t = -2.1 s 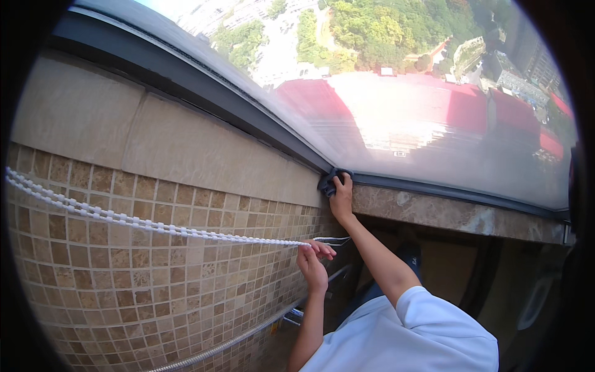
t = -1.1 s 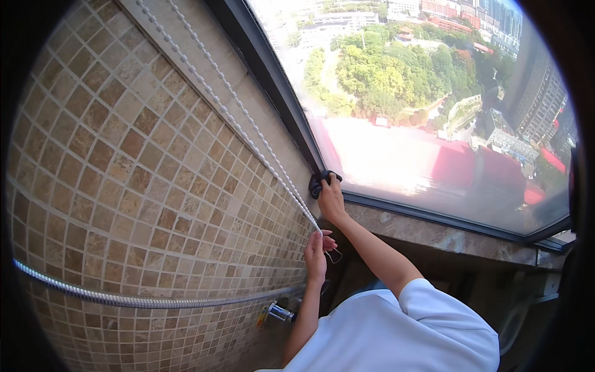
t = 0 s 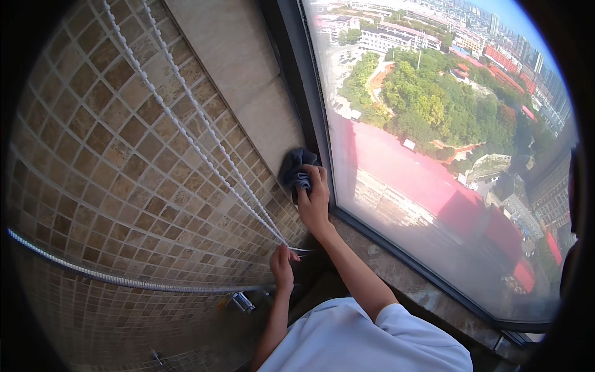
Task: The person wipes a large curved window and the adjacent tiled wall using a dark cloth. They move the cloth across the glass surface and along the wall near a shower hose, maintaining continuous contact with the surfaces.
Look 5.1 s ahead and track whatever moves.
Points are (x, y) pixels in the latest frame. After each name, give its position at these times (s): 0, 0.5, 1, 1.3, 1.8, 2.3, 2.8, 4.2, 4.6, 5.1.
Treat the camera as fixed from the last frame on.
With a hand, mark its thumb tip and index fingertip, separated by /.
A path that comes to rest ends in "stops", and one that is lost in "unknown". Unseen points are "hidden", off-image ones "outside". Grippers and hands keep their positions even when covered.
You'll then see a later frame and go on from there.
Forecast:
dark blue cloth: (299, 168) (313, 198) (316, 199) (284, 157) (309, 185) (312, 189) (319, 202) (283, 160) (280, 160) (279, 167)
white beaded blind cord: (200, 139) (184, 156) (260, 145) (168, 145) (194, 116) (180, 117) (236, 103) (214, 84) (131, 158) (187, 138)
left hand: (282, 245)/(290, 257) (276, 247)/(289, 251) (260, 242)/(276, 244) (274, 250)/(276, 255) (274, 250)/(274, 251) (270, 246)/(274, 247) (267, 242)/(271, 244) (248, 266)/(258, 267) (259, 287)/(269, 286) (252, 283)/(258, 281)
right hand: (303, 183)/(305, 168) (309, 207)/(310, 199) (309, 212)/(322, 194) (282, 184)/(284, 167) (293, 195)/(294, 187) (299, 199)/(308, 186) (307, 206)/(313, 194) (273, 191)/(276, 167) (267, 187)/(267, 159) (264, 194)/(264, 169)

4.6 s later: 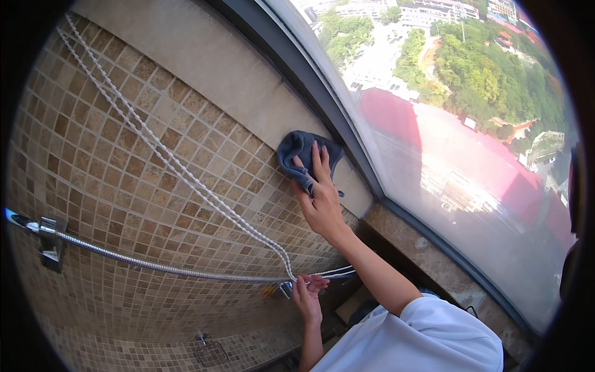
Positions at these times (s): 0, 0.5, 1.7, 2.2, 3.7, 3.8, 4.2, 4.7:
dark blue cloth: (307, 159) (307, 165) (320, 169) (319, 167) (354, 192) (370, 209) (365, 203) (352, 188)
white beaded blind cord: (177, 169) (224, 146) (227, 139) (252, 122) (195, 215) (199, 200) (191, 224) (231, 154)
left hand: (298, 279)/(308, 278) (291, 275)/(298, 273) (286, 272)/(294, 276) (289, 263)/(298, 267) (309, 273)/(317, 273) (310, 272)/(318, 274) (314, 281)/(322, 281) (314, 278)/(322, 279)
right hand: (297, 186)/(293, 160) (295, 192)/(293, 168) (323, 181)/(326, 162) (304, 183)/(308, 162) (343, 205)/(346, 190) (368, 204)/(366, 207) (358, 205)/(360, 209) (343, 200)/(349, 189)

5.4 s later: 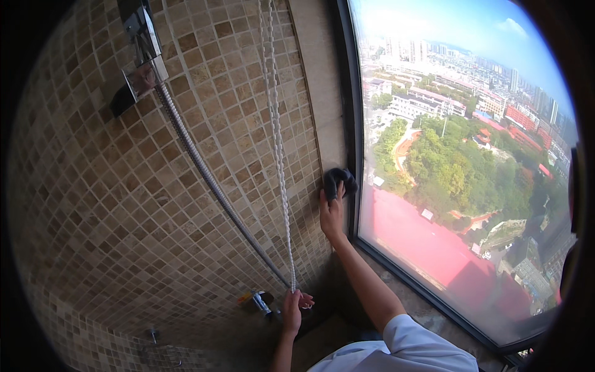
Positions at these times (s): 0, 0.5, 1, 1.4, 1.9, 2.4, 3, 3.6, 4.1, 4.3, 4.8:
dark blue cloth: (338, 183) (337, 196) (334, 208) (290, 194) (268, 194) (266, 182) (250, 200) (304, 153) (302, 147) (248, 196) (270, 223)
white beaded blind cord: (279, 153) (269, 137) (300, 149) (229, 180) (248, 166) (255, 166) (265, 151) (207, 134) (218, 134) (239, 125) (227, 137)
metal shower hose: (221, 198) (221, 198) (221, 198) (221, 198) (221, 198) (221, 198) (223, 201) (216, 200) (209, 204) (206, 202) (200, 208)
left hand: (295, 290)/(302, 295) (292, 283)/(298, 288) (291, 270)/(295, 272) (287, 287)/(291, 288) (259, 298)/(263, 299) (247, 297)/(252, 299) (272, 245)/(266, 243) (228, 216)/(236, 228) (238, 242)/(245, 261) (240, 250)/(248, 263) (230, 258)/(240, 275)
right hand: (323, 194)/(331, 181) (324, 204)/(328, 195) (322, 224)/(319, 211) (291, 219)/(278, 203) (273, 219)/(253, 201) (262, 205)/(251, 184) (260, 225)/(241, 204) (299, 175)/(294, 149) (291, 177)/(282, 147) (251, 221)/(229, 197) (259, 247)/(243, 228)

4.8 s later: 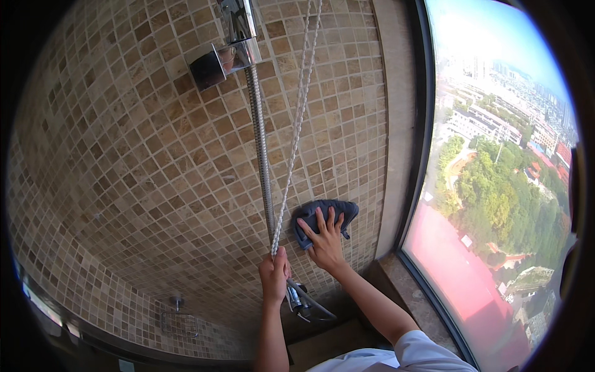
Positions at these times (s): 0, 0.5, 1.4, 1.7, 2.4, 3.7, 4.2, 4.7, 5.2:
dark blue cloth: (324, 220) (340, 239) (326, 226) (327, 187) (369, 229) (353, 175) (359, 172) (373, 145) (326, 172)
white beaded blind cord: (297, 130) (309, 134) (302, 148) (312, 155) (322, 155) (327, 156) (307, 160) (292, 163) (324, 159)
metal shower hose: (267, 195) (285, 188) (284, 193) (281, 200) (292, 188) (285, 208) (283, 199) (281, 194) (292, 190)
left hand: (280, 248)/(285, 265) (304, 247)/(308, 261) (310, 255)/(310, 257) (314, 264)/(316, 269) (326, 267)/(330, 271) (307, 279)/(311, 286) (307, 280)/(310, 285) (308, 275)/(308, 277) (302, 280)/(303, 282)
right hand: (308, 242)/(297, 221) (327, 258)/(316, 241) (323, 249)/(306, 236) (318, 215)/(298, 195) (355, 243)/(356, 222) (326, 190)/(333, 164) (335, 189)/(339, 164) (348, 164)/(353, 138) (317, 199)/(296, 177)

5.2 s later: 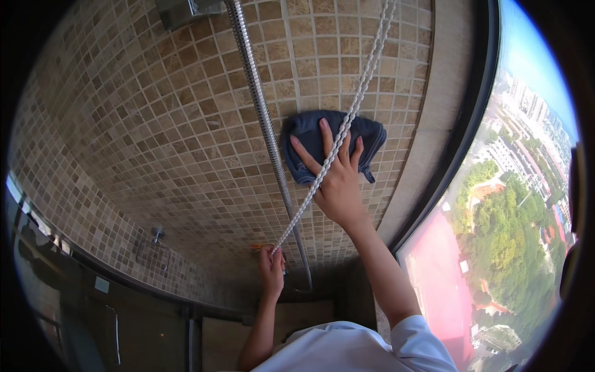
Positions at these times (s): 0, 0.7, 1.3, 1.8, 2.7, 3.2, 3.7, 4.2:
dark blue cloth: (333, 145) (329, 213) (340, 202) (326, 217) (320, 204) (325, 221) (332, 227) (355, 230)
white beaded blind cord: (343, 130) (366, 148) (323, 148) (339, 155) (363, 149) (314, 108) (251, 94) (284, 119)
left hand: (279, 249)/(279, 252) (249, 247)/(261, 262) (185, 217)/(196, 226) (233, 194)/(228, 182) (274, 190)/(257, 181) (253, 194)/(248, 192) (260, 217)/(264, 226) (277, 245)/(280, 254)
right hand: (315, 172)/(295, 140) (321, 234)/(306, 217) (326, 219)/(313, 196) (316, 233)/(302, 217) (312, 224)/(294, 204) (324, 236)/(306, 221) (326, 240)/(313, 223) (339, 240)/(339, 219)

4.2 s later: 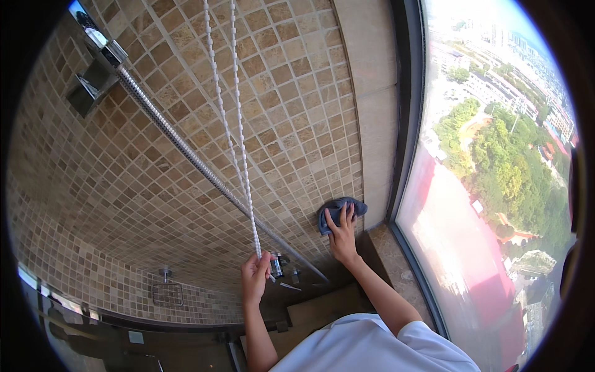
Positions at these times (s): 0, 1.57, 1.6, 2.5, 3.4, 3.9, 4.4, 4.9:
dark blue cloth: (340, 214) (349, 221) (349, 216) (329, 231) (333, 236) (334, 240) (340, 235) (332, 242)
white beaded blind cord: (233, 135) (299, 177) (288, 176) (197, 197) (280, 201) (307, 196) (314, 183) (238, 200)
left hand: (267, 253)/(273, 260) (286, 287)/(293, 297) (286, 287)/(293, 298) (291, 293)/(301, 301) (272, 295)/(278, 299) (271, 297)/(274, 299) (285, 290)/(288, 290) (292, 299)/(293, 299)
right hand: (328, 229)/(320, 209) (345, 217)/(353, 217) (349, 212)/(355, 213) (324, 227)/(337, 223) (332, 232)/(342, 227) (331, 239)/(339, 231) (342, 230)/(351, 224) (330, 247)/(333, 236)

